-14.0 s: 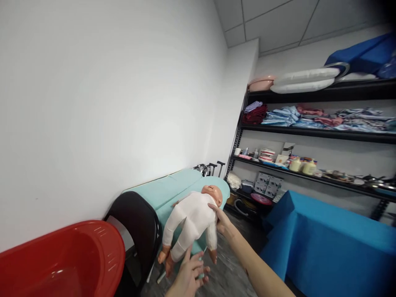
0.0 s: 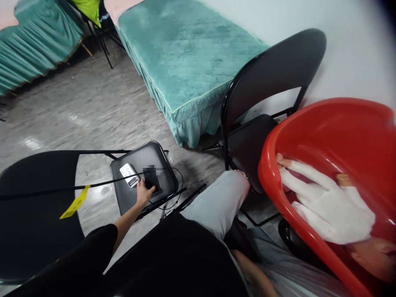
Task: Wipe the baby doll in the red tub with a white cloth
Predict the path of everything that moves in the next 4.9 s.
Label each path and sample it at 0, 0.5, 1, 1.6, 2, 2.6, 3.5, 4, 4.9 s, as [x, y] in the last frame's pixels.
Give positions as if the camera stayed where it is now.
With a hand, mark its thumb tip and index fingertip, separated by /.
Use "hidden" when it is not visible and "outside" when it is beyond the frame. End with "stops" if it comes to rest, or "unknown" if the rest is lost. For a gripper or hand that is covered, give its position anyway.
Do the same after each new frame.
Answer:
white cloth: [314, 222] [314, 222] [314, 222] [314, 222] [314, 222] [314, 222] [305, 217] [355, 233] [364, 275]
left hand: [154, 186]/[146, 178] [178, 197]/[179, 197] [213, 208]/[214, 195] [224, 208]/[211, 190] [226, 213]/[220, 194] [250, 185]/[246, 168] [242, 175]/[238, 163] [241, 173]/[236, 161] [318, 217]/[337, 215]

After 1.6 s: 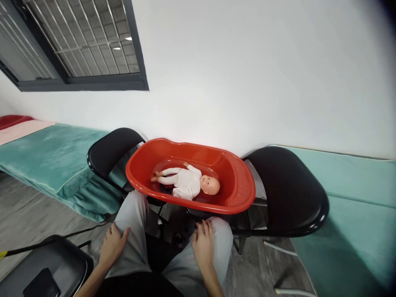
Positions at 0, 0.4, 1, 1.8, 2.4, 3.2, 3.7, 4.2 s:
white cloth: [183, 193] [183, 193] [183, 193] [178, 192] [182, 181] [195, 196] stops
left hand: [126, 228]/[115, 224] [131, 232]/[120, 220] [141, 198]/[134, 189] [138, 196]/[135, 191] [137, 196]/[133, 191] [183, 187]/[189, 180] unknown
right hand: [198, 232]/[195, 225] [197, 230]/[198, 223] [207, 231]/[214, 230] [177, 193]/[176, 190] [180, 182]/[180, 180] [198, 200]/[198, 198] stops

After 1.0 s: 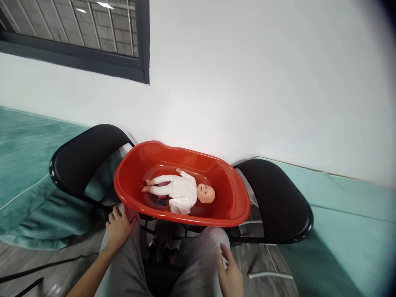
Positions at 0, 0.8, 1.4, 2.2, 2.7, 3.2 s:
white cloth: [179, 205] [174, 202] [182, 192] [196, 207] stops
left hand: [133, 215]/[122, 205] [127, 212]/[121, 205] [125, 212]/[119, 205] [179, 196]/[184, 187] unknown
right hand: [216, 249]/[218, 243] [175, 204]/[173, 201] [180, 193]/[180, 191] [200, 213]/[200, 210] stops

